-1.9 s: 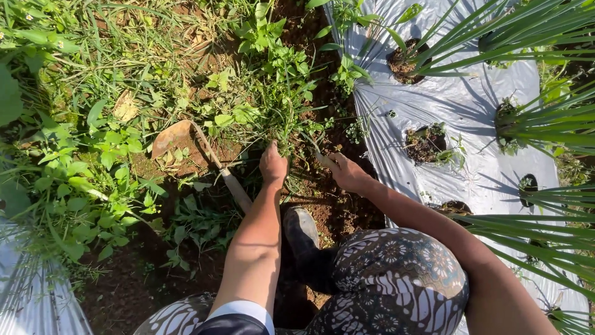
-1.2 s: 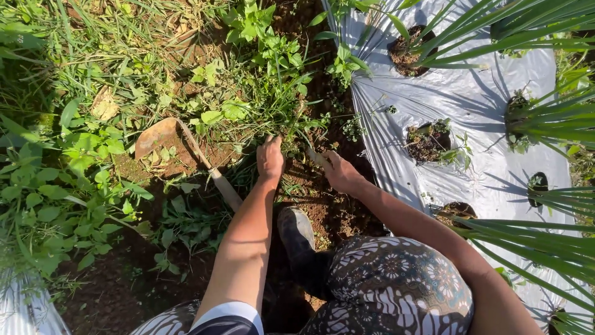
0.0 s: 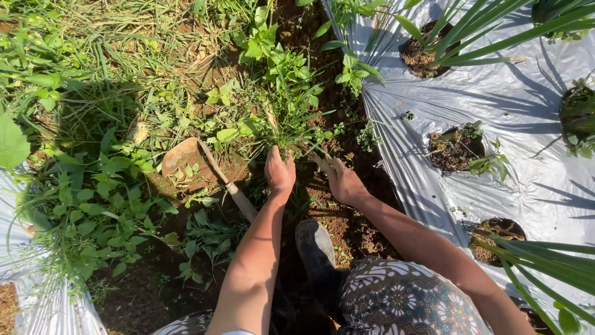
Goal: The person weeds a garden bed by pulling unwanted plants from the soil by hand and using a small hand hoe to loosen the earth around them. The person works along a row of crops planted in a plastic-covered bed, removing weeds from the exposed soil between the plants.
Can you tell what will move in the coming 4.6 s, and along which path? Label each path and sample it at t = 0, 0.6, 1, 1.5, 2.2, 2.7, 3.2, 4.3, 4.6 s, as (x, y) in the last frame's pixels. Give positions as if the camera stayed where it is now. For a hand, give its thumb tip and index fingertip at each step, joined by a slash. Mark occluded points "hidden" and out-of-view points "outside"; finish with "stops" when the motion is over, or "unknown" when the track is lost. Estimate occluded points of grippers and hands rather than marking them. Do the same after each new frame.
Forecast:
small knife with wooden handle: (319, 160) (292, 154) (288, 151) (293, 153) (290, 148) (287, 151) (285, 146) stops
clump of long grass weeds: (288, 126) (267, 130) (272, 128) (280, 124) (239, 146) (237, 146) (235, 146) (240, 143) (236, 148)
left hand: (289, 156)/(276, 146) (256, 145)/(243, 138) (261, 140)/(250, 136) (293, 136)/(268, 121) (267, 139)/(250, 152) (268, 138)/(250, 153) (271, 141)/(252, 153) (263, 136)/(245, 146) (261, 144)/(249, 153)
right hand: (325, 168)/(323, 162) (296, 162)/(293, 157) (292, 158)/(288, 148) (294, 163)/(287, 149) (291, 159)/(288, 145) (287, 162)/(283, 149) (284, 155)/(280, 141) stops

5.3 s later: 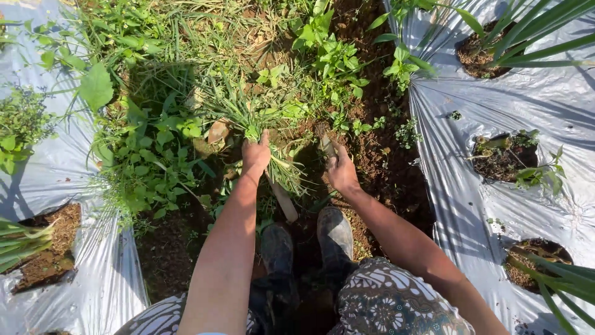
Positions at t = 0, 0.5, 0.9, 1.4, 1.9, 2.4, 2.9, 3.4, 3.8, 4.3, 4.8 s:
small knife with wooden handle: (327, 146) (308, 156) (338, 155) (341, 164) (332, 169) (338, 167) (330, 171) (331, 164) (328, 159) (327, 158) (317, 153)
clump of long grass weeds: (253, 130) (227, 146) (228, 174) stops
handful of small weed sprigs: hidden hidden hidden hidden (302, 152) (301, 151) (302, 152) (283, 148) (288, 147) (295, 146) (286, 147)
left hand: (269, 132)/(258, 145) (233, 175)/(214, 164) (264, 160)/(255, 147) (321, 161)/(321, 154) (315, 155)/(311, 152) (315, 156)/(313, 154) (316, 156)/(313, 156) (293, 152)/(289, 145) (305, 144)/(292, 124) (298, 143)/(300, 144) (294, 141)/(293, 142)
right hand: (329, 157)/(328, 140) (314, 169)/(311, 153) (333, 156)/(333, 159) (341, 162)/(342, 164) (339, 178)/(336, 166) (342, 178)/(338, 165) (329, 178)/(327, 165) (335, 178)/(333, 163) (331, 170)/(327, 155) (330, 172)/(326, 158) (322, 164)/(319, 148)

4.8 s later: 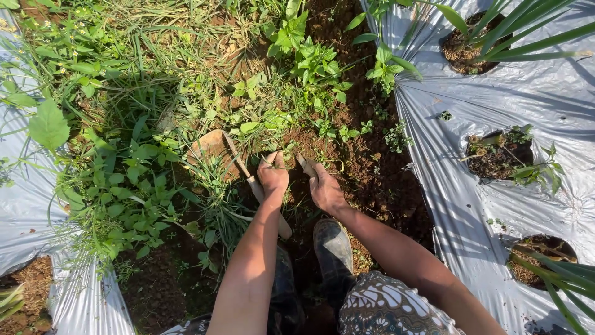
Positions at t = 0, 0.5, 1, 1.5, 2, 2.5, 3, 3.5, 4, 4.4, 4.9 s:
small knife with wooden handle: (306, 166) (303, 164) (300, 163) (311, 167) (311, 167) (313, 159) (326, 159) (325, 161) (330, 158) (334, 158) (335, 164)
handful of small weed sprigs: (272, 160) (273, 160) (265, 162) (271, 157) (268, 155) (281, 147) (278, 154) (295, 153) (286, 159) (312, 166) (311, 162)
left hand: (280, 154)/(279, 154) (279, 156)/(279, 156) (269, 155)/(272, 158) (275, 159)/(270, 149) (270, 153)/(272, 149) (285, 145)/(283, 138) (280, 150)/(280, 141) (303, 149)/(304, 147) (293, 158)/(293, 154) (319, 167)/(320, 151) (319, 159)/(319, 159)
right hand: (312, 177)/(307, 160) (305, 172)/(300, 159) (302, 173)/(296, 163) (313, 178)/(307, 165) (316, 175)/(310, 159) (318, 168)/(313, 152) (330, 170)/(326, 152) (330, 173)/(327, 156) (333, 172)/(330, 156) (339, 171)/(337, 156) (338, 179)/(336, 164)

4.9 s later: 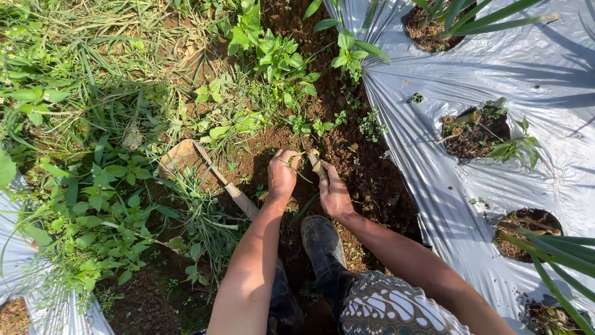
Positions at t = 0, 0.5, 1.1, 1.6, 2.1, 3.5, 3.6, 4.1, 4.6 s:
small knife with wooden handle: (314, 161) (307, 171) (315, 164) (316, 159) (316, 160) (315, 159) (315, 159) (312, 158) (305, 160)
handful of small weed sprigs: (291, 162) (277, 158) (294, 166) (294, 166) (301, 167) (283, 164) (282, 164) (283, 163) (262, 168)
left hand: (299, 158)/(299, 158) (275, 154)/(273, 151) (296, 160)/(297, 160) (295, 162)/(297, 157) (298, 166)/(299, 167) (286, 159)/(287, 157) (288, 160)/(287, 158) (290, 159)/(289, 157) (263, 162)/(266, 161)

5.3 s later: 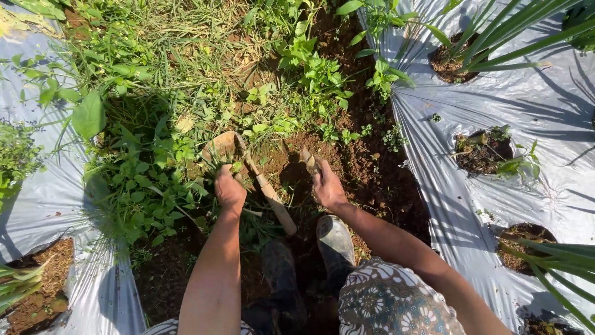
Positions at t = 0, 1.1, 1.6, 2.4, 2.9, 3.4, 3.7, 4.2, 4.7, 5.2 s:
small knife with wooden handle: (310, 161) (403, 125) (408, 103) (404, 105) stops
bunch of small leafy weeds: (394, 138) (383, 133) (383, 129) (384, 122) (373, 110) (373, 114) (374, 115) (364, 112) (380, 123) (365, 121)
left hand: (238, 174)/(231, 168) (379, 134)/(377, 124) (380, 127)/(384, 125) (389, 124)/(388, 113) (378, 115)/(375, 118) (380, 120)/(378, 119) (379, 118)/(374, 109) (366, 116)/(368, 111) (386, 130)/(381, 121) (368, 125)/(363, 115)
right hand: (316, 174)/(312, 162) (410, 121)/(409, 126) (412, 115)/(415, 114) (406, 117)/(408, 113) (408, 117)/(409, 114) (408, 117)/(408, 115) (408, 118)/(409, 116) (409, 118)/(410, 115) (410, 119)/(410, 114) (407, 114)/(406, 110)

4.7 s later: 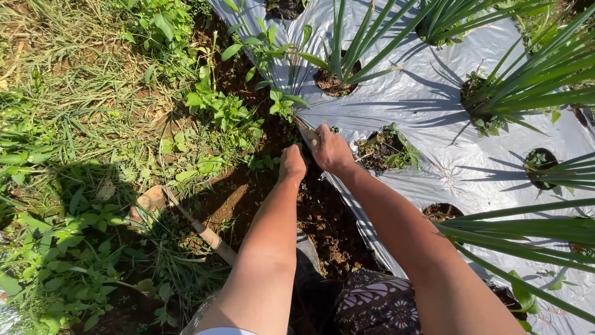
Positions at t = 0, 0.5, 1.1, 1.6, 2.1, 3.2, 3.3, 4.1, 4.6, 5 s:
small knife with wooden handle: (307, 131) (306, 128) (305, 129) (296, 126) (293, 124) (285, 131) (284, 128) (286, 108) (287, 112) (289, 113)
bunch of small leafy weeds: (299, 147) (292, 145) (281, 146) (284, 146) (288, 139) (270, 142) (270, 147) (274, 106) (271, 107) (269, 120)
left hand: (298, 156)/(295, 148) (289, 151)/(284, 142) (287, 152)/(277, 148) (284, 149)/(278, 141) (281, 139)/(283, 139) (268, 147)/(270, 146) (267, 151)/(270, 149) (275, 119)/(270, 107) (276, 115)/(267, 112) (273, 128)/(265, 128)
right hand: (314, 142)/(316, 137) (312, 138)/(312, 133) (309, 140)/(310, 135) (301, 136)/(304, 132) (298, 133)/(301, 127) (298, 140)/(298, 127) (298, 137)/(298, 125) (296, 126)/(295, 116) stops

